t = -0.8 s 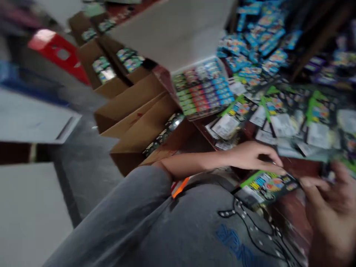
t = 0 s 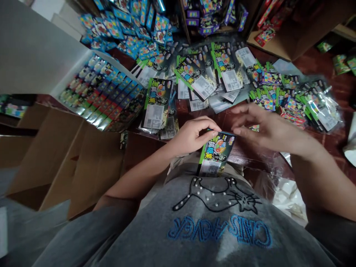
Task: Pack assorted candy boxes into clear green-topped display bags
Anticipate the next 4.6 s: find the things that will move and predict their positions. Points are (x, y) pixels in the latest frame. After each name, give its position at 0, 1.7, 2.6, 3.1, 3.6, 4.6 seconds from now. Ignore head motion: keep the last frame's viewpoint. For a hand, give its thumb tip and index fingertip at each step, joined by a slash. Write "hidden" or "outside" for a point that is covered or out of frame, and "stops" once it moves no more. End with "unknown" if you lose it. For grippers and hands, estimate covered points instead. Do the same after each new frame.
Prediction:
green-topped candy bag: (216, 154) (166, 118) (197, 117) (186, 123) (153, 94) (174, 100)
green-topped candy bag: (157, 104) (171, 124) (200, 122) (185, 128) (154, 100) (174, 106)
green-topped candy bag: hidden hidden (202, 128) (190, 133) (159, 107) (168, 109)
green-topped candy bag: hidden hidden (202, 133) (187, 137) (155, 111) (171, 128)
left hand: (217, 133)/(221, 134) (181, 155)/(166, 133) (192, 151)/(163, 116) (172, 143)/(149, 104) (111, 75)/(102, 87) (116, 82)/(108, 92)

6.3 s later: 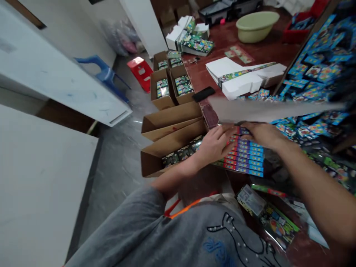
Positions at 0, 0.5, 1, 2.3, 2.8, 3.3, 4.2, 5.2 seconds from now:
green-topped candy bag: (274, 193) (274, 193) (276, 209) (278, 129) (242, 125) (257, 131) hidden hidden
green-topped candy bag: (267, 215) (267, 215) (280, 219) (275, 240) (270, 239) (277, 237) outside outside
small purple candy box: hidden hidden hidden hidden hidden hidden outside (344, 266)
candy display carton with white lid: (240, 151) (240, 151) (240, 151) (240, 151) (240, 151) (246, 153) (248, 150) (248, 150)
left hand: (238, 144)/(237, 133) (248, 154)/(254, 133) (252, 205)/(267, 198) (249, 138)/(253, 129) (233, 129)/(231, 125) (251, 138)/(248, 131) (300, 254)/(334, 235) outside/(324, 254)
right hand: (242, 137)/(240, 128) (289, 224)/(296, 177) (294, 225)/(287, 210) (288, 264)/(302, 248) (286, 262)/(296, 244) (295, 257)/(323, 241) outside outside

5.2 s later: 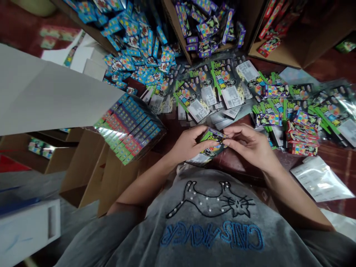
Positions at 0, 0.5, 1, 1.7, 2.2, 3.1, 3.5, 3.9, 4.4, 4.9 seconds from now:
green-topped candy bag: (207, 148) (212, 154) (211, 159) (214, 160) (220, 162) (222, 161) (221, 162) (218, 156) (210, 152) (205, 158)
small purple candy box: (216, 134) (220, 152) (220, 151) (224, 154) (230, 157) (233, 158) (231, 157) hidden hidden hidden
left hand: (216, 143)/(212, 137) (221, 161)/(219, 151) (220, 160)/(213, 155) (222, 161)/(217, 158) (224, 164)/(221, 161) (225, 162)/(219, 160) (226, 164)/(221, 160) (223, 155)/(220, 153) (220, 140)/(214, 142) (220, 144)/(217, 141)
right hand: (223, 143)/(223, 132) (229, 161)/(230, 154) (227, 163)/(224, 155) (231, 169)/(226, 157) (238, 171)/(235, 161) (240, 160)/(232, 159) (241, 157)/(241, 162) (238, 158)/(231, 141) (238, 142)/(237, 145) (209, 153)/(211, 137)

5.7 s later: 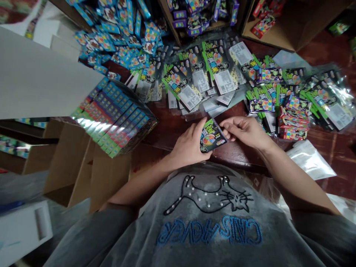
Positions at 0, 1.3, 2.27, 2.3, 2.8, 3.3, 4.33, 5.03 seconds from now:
green-topped candy bag: (209, 139) (202, 141) (189, 137) (189, 137) (194, 143) (194, 135) (187, 135) (188, 133)
small purple candy box: hidden (218, 142) (221, 121) (221, 121) (221, 121) (221, 121) (221, 121) (220, 126)
left hand: (208, 150)/(205, 118) (197, 151)/(209, 123) (191, 145)/(191, 118) (191, 145)/(191, 119) (196, 148)/(208, 131) (191, 143)/(207, 120) (187, 142)/(193, 118) (189, 143)/(192, 119)
right hand: (223, 125)/(219, 127) (219, 130)/(214, 126) (206, 131)/(203, 131) (203, 132)/(202, 133) (213, 143)/(212, 166) (211, 134)/(211, 156) unknown

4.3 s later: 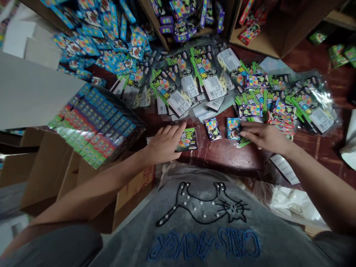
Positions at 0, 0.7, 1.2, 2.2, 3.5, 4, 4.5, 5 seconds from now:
green-topped candy bag: (179, 140) (179, 138) (185, 138) (191, 140) (190, 138) (195, 148) (197, 151) (199, 153)
small purple candy box: (212, 129) (210, 133) (209, 126) (205, 137) hidden hidden hidden hidden
small blue candy box: hidden (222, 132) (221, 127) (216, 136) (210, 133) (222, 122) (209, 117) (201, 134)
left hand: (179, 148)/(184, 123) (181, 148)/(183, 125) (186, 149)/(189, 123) (190, 152)/(194, 124) (192, 127)/(185, 119) (194, 141)/(183, 125) (196, 148)/(186, 130) (200, 153)/(190, 133)

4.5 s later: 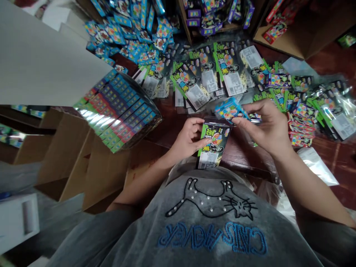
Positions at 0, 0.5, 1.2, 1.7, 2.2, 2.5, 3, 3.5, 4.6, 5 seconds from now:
green-topped candy bag: (213, 145) (215, 147) (210, 143) (209, 145) (211, 144) (212, 144) (209, 142) (201, 145) (92, 131) (85, 88)
small blue candy box: (231, 111) (220, 128) hidden hidden hidden hidden hidden hidden hidden hidden
left hand: (213, 142)/(203, 124) (216, 147)/(206, 127) (208, 141)/(199, 123) (204, 129)/(200, 126) (209, 122)/(208, 124) (212, 128)/(210, 127) (209, 123)/(208, 124) (202, 127)/(204, 127) (48, 86)/(91, 91) (109, 105)/(109, 103)
right hand: (233, 121)/(238, 113) (231, 130)/(226, 125) (224, 135)/(227, 125) (220, 133)/(212, 125) (217, 123)/(218, 124) (225, 125)/(220, 126) (214, 116)/(215, 119) (209, 127)/(206, 125) (61, 106)/outside (91, 92)/(79, 93)

